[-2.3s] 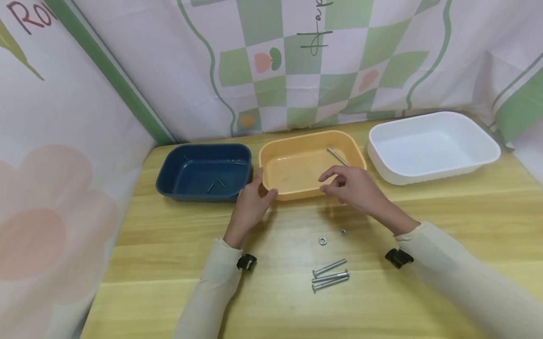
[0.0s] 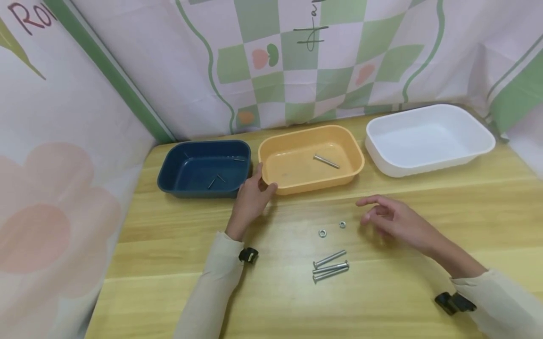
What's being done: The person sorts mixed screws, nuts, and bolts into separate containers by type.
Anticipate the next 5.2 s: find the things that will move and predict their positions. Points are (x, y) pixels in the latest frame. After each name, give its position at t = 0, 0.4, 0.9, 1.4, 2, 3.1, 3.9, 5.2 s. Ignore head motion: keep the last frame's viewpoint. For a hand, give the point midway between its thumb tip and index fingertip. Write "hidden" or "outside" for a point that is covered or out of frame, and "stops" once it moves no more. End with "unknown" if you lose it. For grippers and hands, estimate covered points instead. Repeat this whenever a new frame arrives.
long silver bolt: (330, 258) (330, 258) (330, 258) (330, 258) (330, 258) (326, 258) (326, 257) (331, 239)
right hand: (373, 209) (376, 219) (370, 235) (361, 247) (352, 253) (346, 255) (348, 253) (353, 236)

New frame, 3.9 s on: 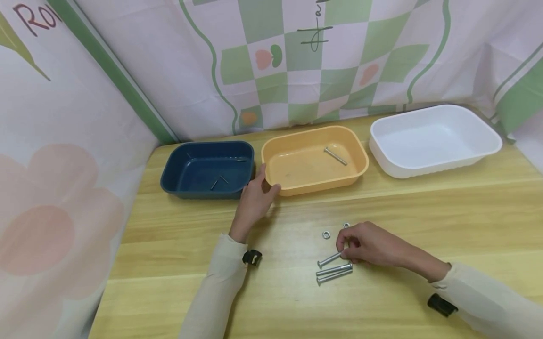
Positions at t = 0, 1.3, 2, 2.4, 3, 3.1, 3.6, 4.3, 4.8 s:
long silver bolt: (331, 259) (336, 241) (340, 216) (345, 187) (336, 169) (335, 167) (328, 167) (322, 173) (322, 172)
right hand: (353, 255) (358, 237) (364, 213) (368, 186) (359, 170) (358, 168) (350, 169) (344, 173) (343, 173)

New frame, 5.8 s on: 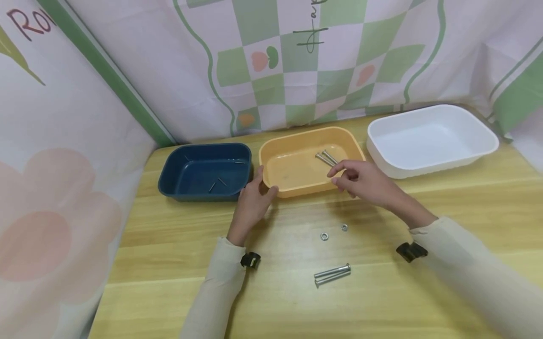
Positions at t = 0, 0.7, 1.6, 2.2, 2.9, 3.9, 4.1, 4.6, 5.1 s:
right hand: (343, 179) (351, 197) (352, 215) (353, 229) (358, 241) (356, 263) (356, 265) (356, 270) (358, 270)

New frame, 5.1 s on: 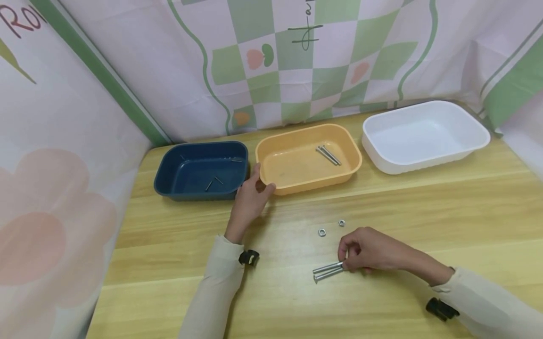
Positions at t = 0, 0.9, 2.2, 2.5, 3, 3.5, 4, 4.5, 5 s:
long silver bolt: (329, 266) (330, 259) (326, 186) (322, 175) (315, 173) (326, 172) (274, 175) stops
right hand: (356, 265) (356, 256) (354, 186) (349, 177) (341, 172) (338, 172) (338, 178) (353, 187) (365, 195)

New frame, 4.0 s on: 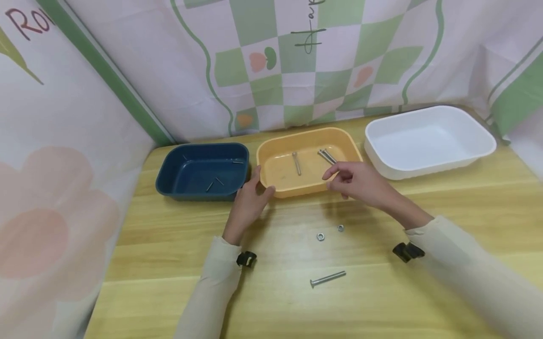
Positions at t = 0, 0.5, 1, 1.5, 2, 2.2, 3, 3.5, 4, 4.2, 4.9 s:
right hand: (338, 183) (353, 192) (365, 201) (367, 217) (366, 244) (363, 253) (349, 271) (342, 275) stops

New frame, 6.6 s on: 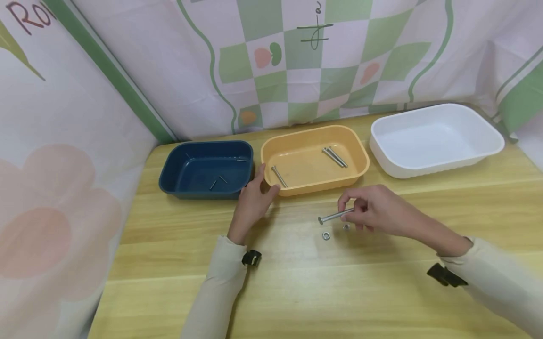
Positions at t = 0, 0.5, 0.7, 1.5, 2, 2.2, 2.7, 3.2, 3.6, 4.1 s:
long silver bolt: (336, 215) (331, 198) (331, 194) (330, 176) (325, 174) (323, 175) (320, 178) (323, 171) stops
right hand: (353, 215) (349, 197) (350, 192) (350, 177) (345, 175) (344, 175) (344, 174) (344, 175) (345, 174) (352, 177)

